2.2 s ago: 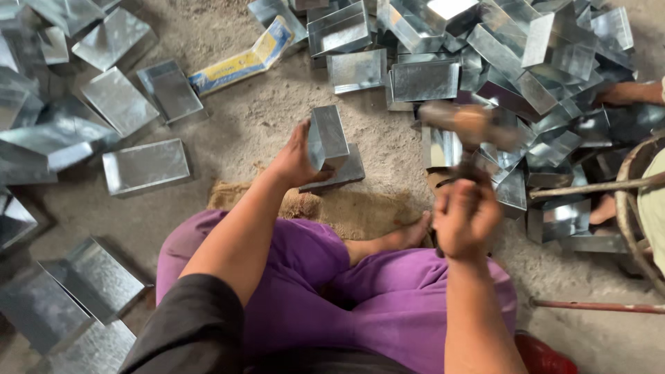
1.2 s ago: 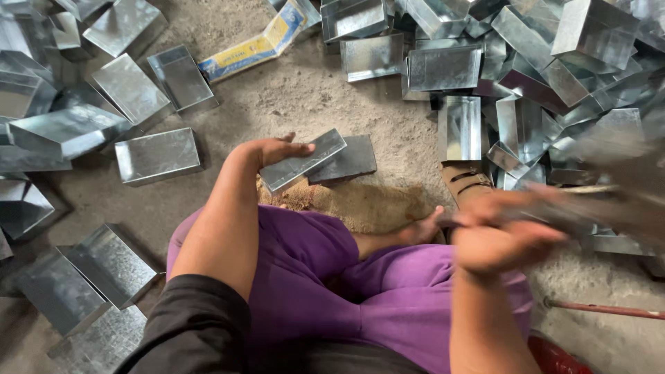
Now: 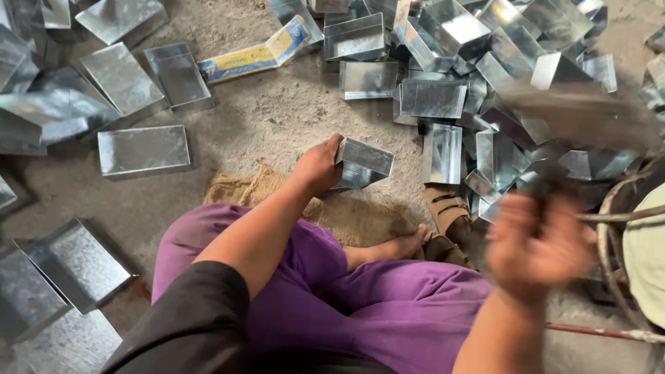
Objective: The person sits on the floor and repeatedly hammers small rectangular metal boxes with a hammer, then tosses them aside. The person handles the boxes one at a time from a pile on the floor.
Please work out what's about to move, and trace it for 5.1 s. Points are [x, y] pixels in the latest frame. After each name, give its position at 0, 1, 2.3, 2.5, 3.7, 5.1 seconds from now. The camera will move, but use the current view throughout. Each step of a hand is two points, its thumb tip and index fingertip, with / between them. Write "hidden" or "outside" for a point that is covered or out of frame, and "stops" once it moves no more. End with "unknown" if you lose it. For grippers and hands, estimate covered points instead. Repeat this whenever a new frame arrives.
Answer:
ball-peen hammer: [549, 166] [375, 147] [423, 188] [419, 186] [517, 166] [411, 180]
rectangular sheet-metal box: [361, 164] [362, 159] [321, 156] [311, 157] [362, 163] [330, 158]
left hand: [340, 160]/[340, 142] [344, 157]/[341, 138] [303, 146]/[284, 115] [301, 137]/[293, 135] [340, 155]/[343, 143] [338, 151]/[345, 146]
right hand: [522, 204]/[526, 194] [384, 159]/[388, 144] [412, 198]/[412, 202] [409, 200]/[409, 205] [491, 198]/[495, 181] [406, 196]/[414, 185]

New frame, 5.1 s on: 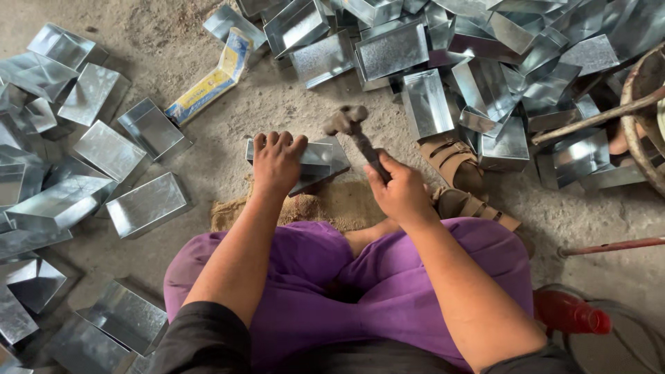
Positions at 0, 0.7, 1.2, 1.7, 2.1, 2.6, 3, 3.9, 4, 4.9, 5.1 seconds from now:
ball-peen hammer: [368, 152] [369, 141] [358, 150] [355, 168] [400, 136] [350, 166] [380, 148] [389, 145] [388, 145] [360, 169] [356, 173]
rectangular sheet-metal box: [291, 160] [290, 161] [292, 161] [290, 158] [289, 176] [285, 177] [287, 161] [288, 168] [288, 167] [362, 181] outside
left hand: [296, 150]/[301, 142] [307, 195]/[287, 134] [299, 192]/[292, 133] [295, 192]/[286, 131] [294, 179]/[271, 142] [288, 172]/[270, 153] [307, 184]/[278, 133] [306, 200]/[294, 138] [305, 199]/[295, 138] [342, 215]/[374, 147] [508, 38]/outside
right hand: [368, 170]/[373, 155] [364, 156]/[368, 147] [357, 165]/[360, 157] [360, 183]/[364, 173] [395, 159]/[397, 161] [353, 182]/[358, 175] [375, 161]/[375, 164] [381, 157]/[383, 163] [381, 158]/[383, 163] [350, 194]/[356, 177] [356, 199]/[363, 180]

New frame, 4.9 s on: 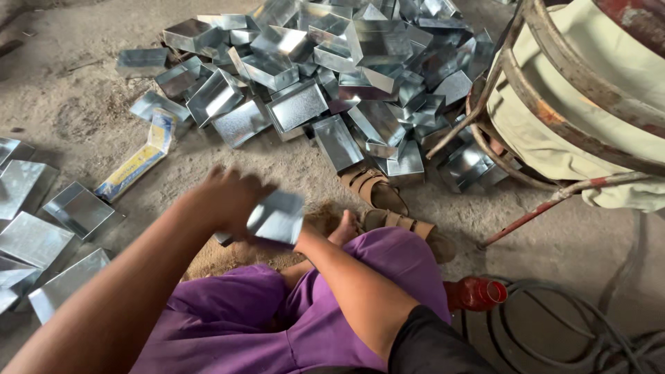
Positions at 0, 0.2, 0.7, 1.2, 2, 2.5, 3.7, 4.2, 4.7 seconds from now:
ball-peen hammer: [282, 210] [280, 214] [293, 224] [293, 203] [282, 176] [277, 177] [260, 149] [207, 176] [218, 175]
rectangular sheet-metal box: [268, 216] [359, 48] hidden hidden hidden hidden hidden hidden hidden
rectangular sheet-metal box: hidden hidden hidden outside [191, 211] [191, 204] [215, 186] [230, 188] [228, 191]
left hand: [251, 250]/[277, 186] [338, 90]/[345, 17] [124, 319]/[122, 311] outside [175, 239]/[180, 231] [223, 227]/[186, 179] [202, 191]/[194, 177] [216, 195]/[207, 182] [214, 197]/[206, 179]
right hand: [275, 235]/[282, 219] [282, 239]/[288, 220] [285, 238]/[294, 220] [288, 218]/[296, 217] [286, 201]/[289, 198] [280, 201]/[282, 189] [272, 191]/[272, 174] [227, 191]/[223, 171] [235, 198]/[232, 171]

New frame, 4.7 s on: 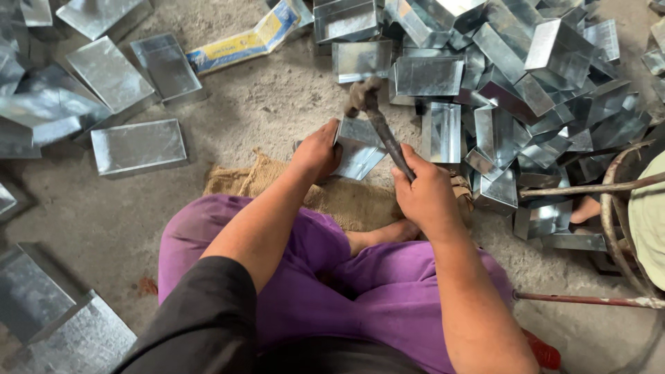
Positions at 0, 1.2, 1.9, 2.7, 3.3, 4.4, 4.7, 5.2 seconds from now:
ball-peen hammer: [387, 137] [500, 141] [423, 130] [411, 161] [387, 180] [537, 169] [614, 267] [393, 175]
rectangular sheet-metal box: [359, 149] [355, 143] [357, 147] [327, 154] [325, 147] [320, 157] [299, 163] [300, 160]
left hand: [339, 145]/[339, 124] [335, 140]/[338, 118] [332, 144]/[334, 120] [325, 133]/[332, 130] [327, 177]/[328, 117] [325, 163]/[311, 125] [307, 156]/[285, 137] [310, 155]/[288, 135]
right hand: [393, 169]/[402, 140] [485, 178]/[482, 177] [415, 173]/[418, 170] [412, 184]/[417, 183] [394, 202]/[400, 189] [504, 207]/[499, 205] [566, 238]/[536, 236] [389, 205]/[397, 193]

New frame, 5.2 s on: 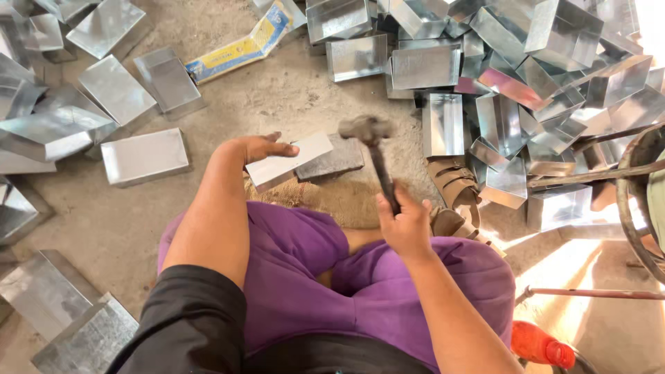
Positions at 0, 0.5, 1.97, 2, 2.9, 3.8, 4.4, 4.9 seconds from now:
ball-peen hammer: [380, 168] [394, 154] [398, 153] [381, 157] [419, 152] [394, 144] [371, 167] [366, 174]
rectangular sheet-metal box: [290, 161] [301, 148] [327, 121] [325, 120] [306, 149] [303, 151] [297, 146] [295, 147]
left hand: [297, 155]/[277, 137] [302, 177]/[299, 119] [332, 162]/[296, 100] [332, 162]/[296, 99] [340, 147]/[310, 114] [302, 182]/[310, 122] [296, 176]/[299, 117] [297, 177]/[298, 118]
right hand: [378, 199]/[386, 185] [393, 184]/[398, 177] [407, 187]/[410, 177] [399, 188]/[404, 175] [410, 180]/[410, 182] [392, 177]/[395, 171] [378, 190]/[382, 179] [373, 194]/[378, 179]

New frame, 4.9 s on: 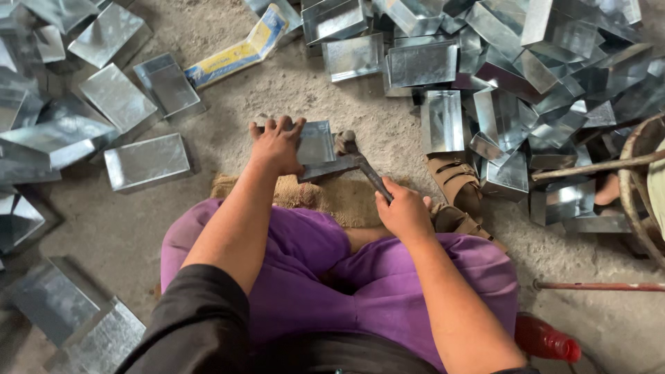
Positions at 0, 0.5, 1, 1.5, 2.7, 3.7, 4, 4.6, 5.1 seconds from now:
ball-peen hammer: [370, 173] [601, 239] [380, 161] [397, 154] [385, 89] [414, 164] [375, 185] [360, 188] [355, 189]
rectangular sheet-metal box: [299, 146] [294, 156] [300, 158] [310, 153] [349, 140] [334, 145] [324, 146] outside hidden
left hand: [301, 176]/[302, 117] [303, 148]/[279, 132] [315, 166]/[289, 115] [301, 134]/[299, 131] [326, 142]/[321, 125] [314, 138]/[307, 121] [307, 141]/[299, 124] [430, 45]/[427, 48] [223, 170]/[214, 148]
right hand: [377, 194]/[382, 179] [542, 228]/[570, 205] [385, 189]/[389, 182] [396, 185]/[397, 179] [386, 140]/[391, 125] [404, 189]/[403, 186] [371, 202]/[373, 203] [362, 209]/[366, 210] [357, 213]/[365, 206]

